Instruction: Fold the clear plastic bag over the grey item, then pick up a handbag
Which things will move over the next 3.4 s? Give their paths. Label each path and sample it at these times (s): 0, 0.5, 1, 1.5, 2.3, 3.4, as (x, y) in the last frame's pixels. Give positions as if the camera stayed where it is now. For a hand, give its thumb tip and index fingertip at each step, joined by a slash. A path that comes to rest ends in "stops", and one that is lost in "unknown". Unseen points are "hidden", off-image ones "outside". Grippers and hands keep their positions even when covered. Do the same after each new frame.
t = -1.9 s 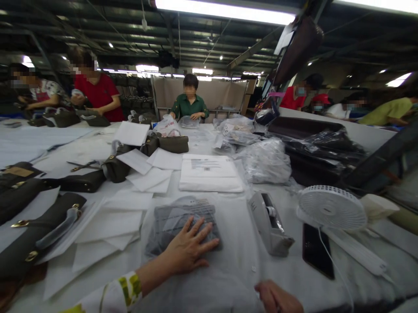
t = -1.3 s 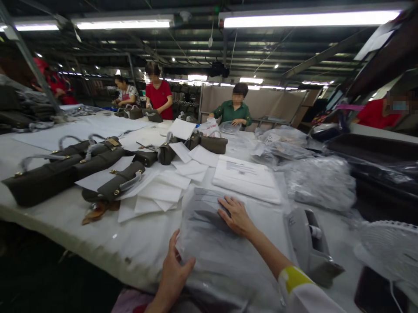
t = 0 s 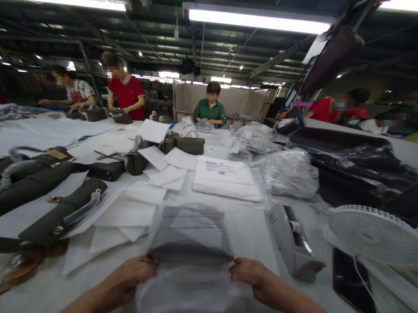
clear plastic bag with grey item: (192, 239) (190, 230) (190, 236) (191, 240) (193, 234) (193, 238)
left hand: (151, 280)/(157, 287) (143, 245)/(144, 253) (127, 284)/(117, 304) (140, 287)/(137, 291) (147, 246)/(149, 244) (142, 249)/(147, 259)
right hand: (235, 278)/(234, 290) (241, 241)/(238, 245) (257, 270)/(250, 275) (247, 282)/(241, 287) (245, 247)/(240, 249) (237, 261)/(235, 265)

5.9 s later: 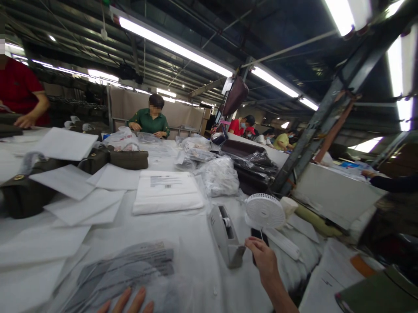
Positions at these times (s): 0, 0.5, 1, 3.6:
clear plastic bag with grey item: hidden (117, 289) (113, 310) (123, 294)
right hand: (244, 240)/(243, 246) (236, 267)/(239, 282) (161, 282)/(157, 295) (196, 262)/(198, 264)

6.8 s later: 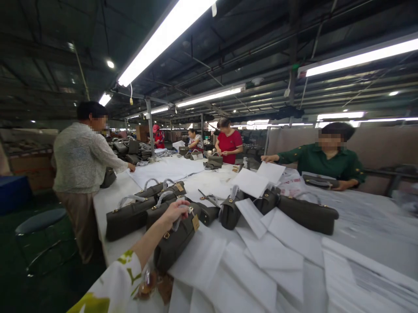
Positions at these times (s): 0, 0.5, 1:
left hand: (191, 203)/(192, 206) (256, 200)/(263, 196) unknown

